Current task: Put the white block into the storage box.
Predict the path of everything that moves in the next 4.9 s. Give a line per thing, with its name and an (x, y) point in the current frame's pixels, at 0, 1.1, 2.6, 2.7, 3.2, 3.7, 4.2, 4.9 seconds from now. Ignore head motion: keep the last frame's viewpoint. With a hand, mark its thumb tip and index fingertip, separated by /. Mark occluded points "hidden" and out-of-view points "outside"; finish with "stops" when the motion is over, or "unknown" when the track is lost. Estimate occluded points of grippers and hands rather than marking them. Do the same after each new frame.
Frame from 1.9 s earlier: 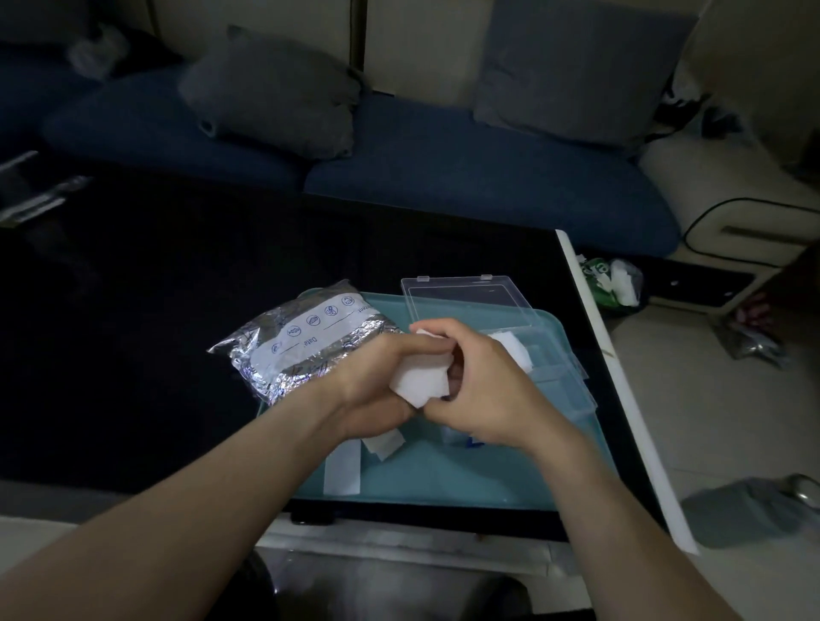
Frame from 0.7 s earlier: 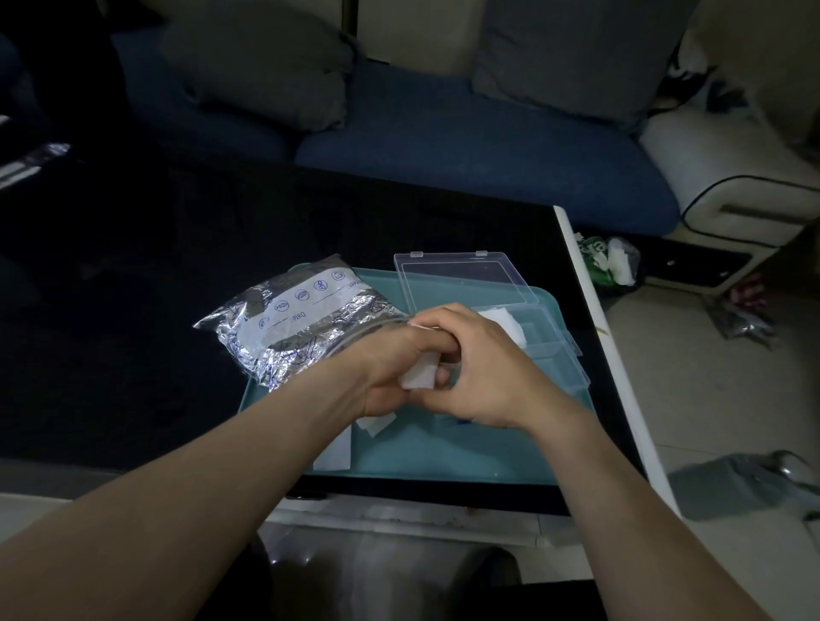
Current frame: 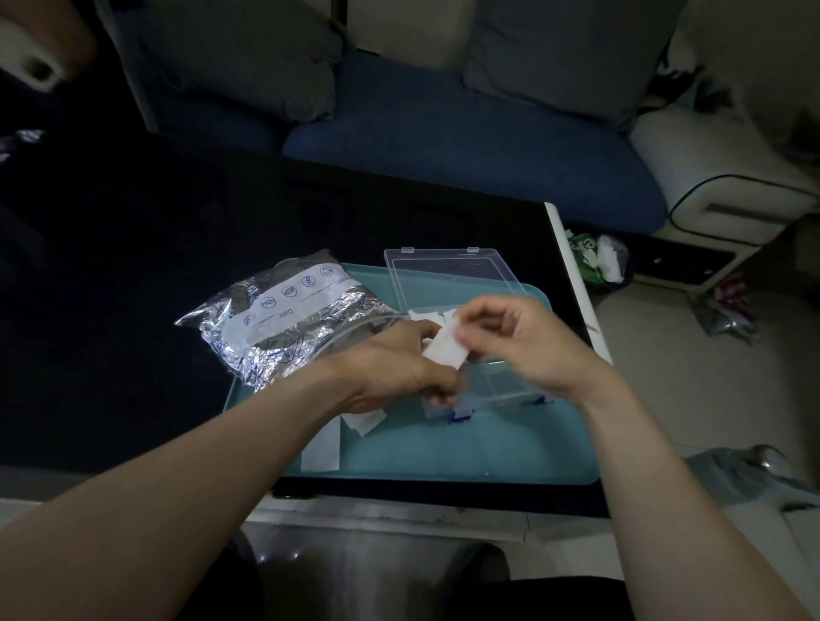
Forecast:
silver foil bag: (284, 318) (284, 318) (271, 334) (271, 335) (276, 335) (288, 342) (300, 331) (300, 331)
stack of white pads: (446, 344) (435, 332) (426, 331) stops
stack of white pads: hidden hidden (335, 358) (333, 359) (338, 351) (394, 337) (457, 312) (466, 300)
left hand: (459, 388)/(461, 356) (408, 306)/(416, 304) (329, 281)/(326, 302) (329, 283)/(326, 306) (334, 281)/(332, 299) (356, 290)/(349, 293) (446, 315)/(440, 293) (443, 294)/(442, 276)
right hand: (456, 334)/(451, 326) (464, 327)/(459, 330) (320, 383)/(326, 332) (317, 383)/(332, 341) (301, 383)/(320, 359) (384, 351)/(387, 334) (457, 320)/(464, 297) (480, 294)/(470, 306)

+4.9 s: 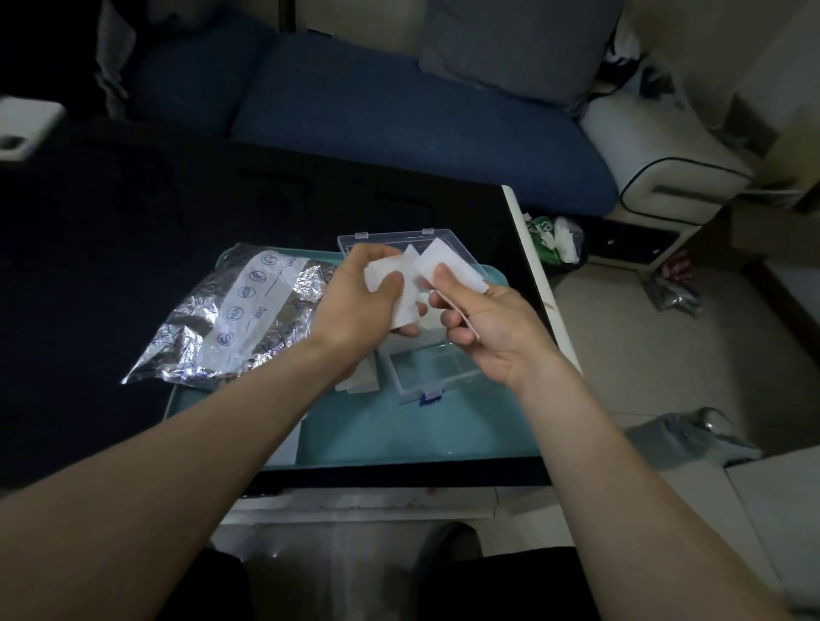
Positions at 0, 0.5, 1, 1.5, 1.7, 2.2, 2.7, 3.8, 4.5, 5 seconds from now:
stack of white pads: (420, 279) (420, 289) (434, 329) (438, 325) (434, 323) (435, 354) (431, 331) (451, 298) (460, 314) (450, 334)
left hand: (397, 274)/(395, 255) (418, 286)/(414, 268) (431, 297)/(446, 318) (430, 327)/(432, 320) (428, 301)/(442, 320) (437, 368)/(443, 374) (426, 332)/(447, 336) (459, 307)/(475, 308) (481, 302)/(496, 309) (491, 336)/(506, 328)
right hand: (433, 272)/(424, 286) (430, 298)/(433, 313) (449, 321)/(458, 308) (469, 324)/(469, 309) (442, 324)/(454, 303) (423, 315)/(424, 304) (439, 317)/(446, 310) (496, 256)/(462, 298) (478, 291)/(479, 295) (440, 381)/(440, 277)

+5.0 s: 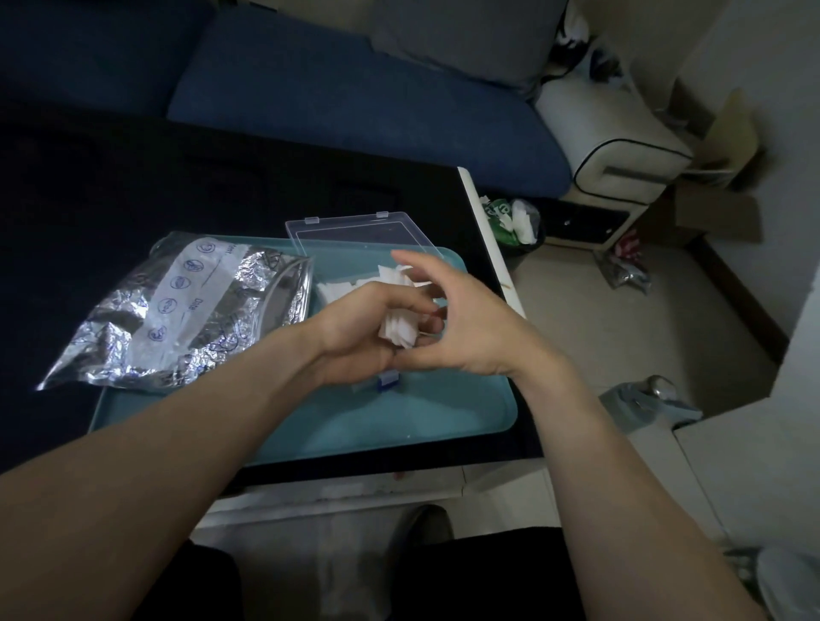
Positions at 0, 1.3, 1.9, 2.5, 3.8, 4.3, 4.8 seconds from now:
stack of white pads: (401, 316) (392, 315) (390, 316) (417, 263) (419, 303) (427, 308) (427, 308)
left hand: (441, 316)/(456, 307) (431, 321)/(442, 303) (424, 325)/(430, 315) (397, 326)/(394, 316) (392, 340)/(402, 311) (339, 279)/(330, 244) (223, 277)/(218, 262)
right hand: (393, 365)/(390, 259) (381, 353)/(364, 261) (378, 374)/(369, 259) (436, 266)/(441, 249) (444, 288)/(441, 278) (444, 250)/(433, 237) (266, 326)/(252, 340)

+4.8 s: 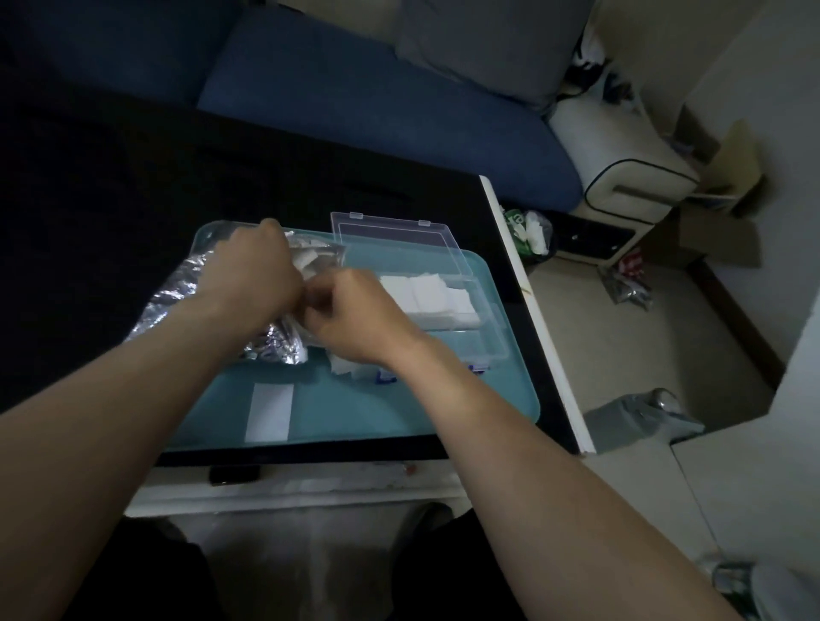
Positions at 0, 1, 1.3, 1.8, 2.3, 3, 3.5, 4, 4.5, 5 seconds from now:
silver foil bag: (237, 301) (238, 313) (237, 313) (241, 309) (226, 301) (200, 287) (198, 277) stops
stack of white pads: hidden (286, 286) (288, 288) (299, 289) (330, 269) (342, 263) (375, 237) (385, 260) (398, 251) (408, 251)
left hand: (274, 262)/(268, 248) (251, 261)/(254, 279) (244, 258)/(250, 271) (245, 261)/(246, 267) (304, 248)/(296, 225) (298, 300)/(309, 241) (378, 238)/(351, 215) (369, 247)/(382, 247) (357, 232)/(363, 231) (399, 247)/(404, 248)
right hand: (313, 311)/(300, 323) (266, 311)/(290, 309) (281, 298)/(300, 287) (312, 282)/(324, 279) (344, 290)/(358, 284) (337, 266)/(350, 284) (370, 249)/(369, 250) (390, 290)/(404, 258) (427, 283)/(437, 257) (423, 251)/(421, 249)

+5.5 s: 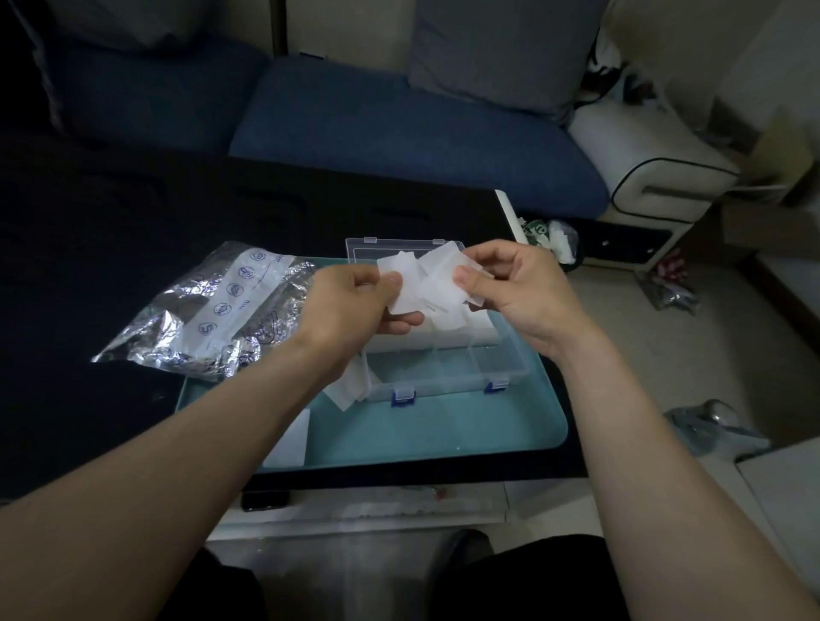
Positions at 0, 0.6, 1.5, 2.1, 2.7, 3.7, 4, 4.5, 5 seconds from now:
stack of white pads: (429, 282) (413, 286) (410, 304) (422, 328) (402, 289) (420, 322) (396, 321) (403, 327) (407, 310)
left hand: (395, 275)/(398, 299) (398, 277)/(401, 293) (419, 309)/(435, 310) (425, 328)/(426, 339) (388, 279)/(415, 288) (409, 314)/(439, 325) (422, 285)/(448, 297) (428, 308)/(445, 307) (458, 322)/(471, 320)
right hand: (452, 275)/(455, 262) (422, 280)/(421, 265) (416, 277)/(415, 274) (413, 294)/(415, 291) (428, 267)/(428, 268) (434, 305)/(433, 288) (400, 300)/(404, 248) (381, 372)/(367, 272) (400, 358)/(384, 275)

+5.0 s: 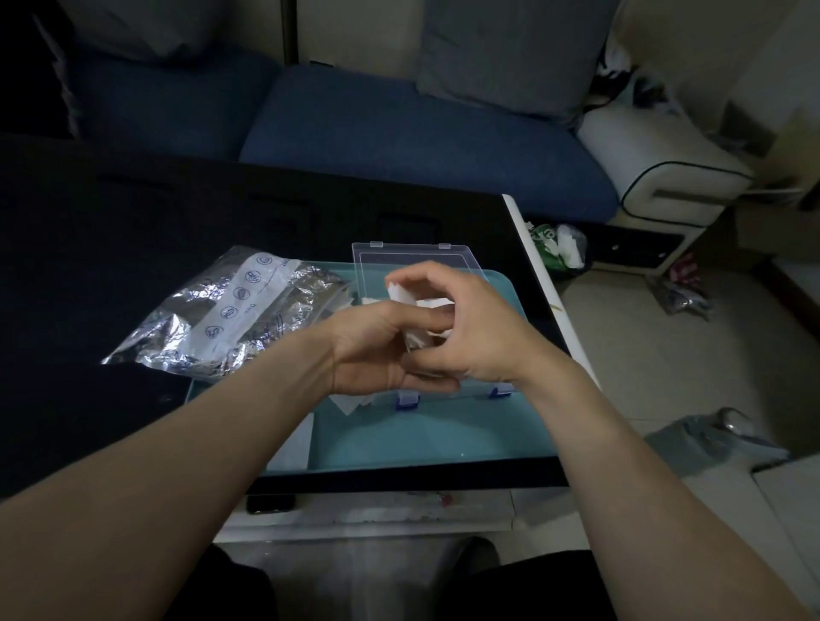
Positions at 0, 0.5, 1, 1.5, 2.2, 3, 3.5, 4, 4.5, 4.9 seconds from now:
silver foil bag: (231, 311) (231, 311) (231, 311) (231, 311) (227, 318) (221, 328) (213, 331) (231, 321) stops
stack of white pads: (410, 315) (446, 324) (491, 311) (477, 320) (478, 324) (478, 324) (478, 324) hidden hidden hidden
stack of white pads: hidden hidden hidden hidden hidden (292, 357) (333, 312) (418, 295) (458, 318) (465, 317)
left hand: (461, 326)/(475, 325) (471, 403)/(469, 378) (455, 350)/(456, 321) (453, 357)/(453, 326) (339, 299)/(318, 265) (282, 292)/(285, 308) (309, 261)/(298, 277) (428, 286)/(419, 275) (457, 331)/(472, 325) (446, 329)/(460, 325)
right hand: (403, 362)/(388, 279) (448, 326)/(444, 309) (507, 305)/(506, 273) (502, 297)/(497, 292) (469, 274)/(462, 257) (289, 355)/(285, 348) (347, 294)/(350, 303) (418, 290)/(432, 274) (473, 301)/(474, 296) (491, 315)/(494, 302)

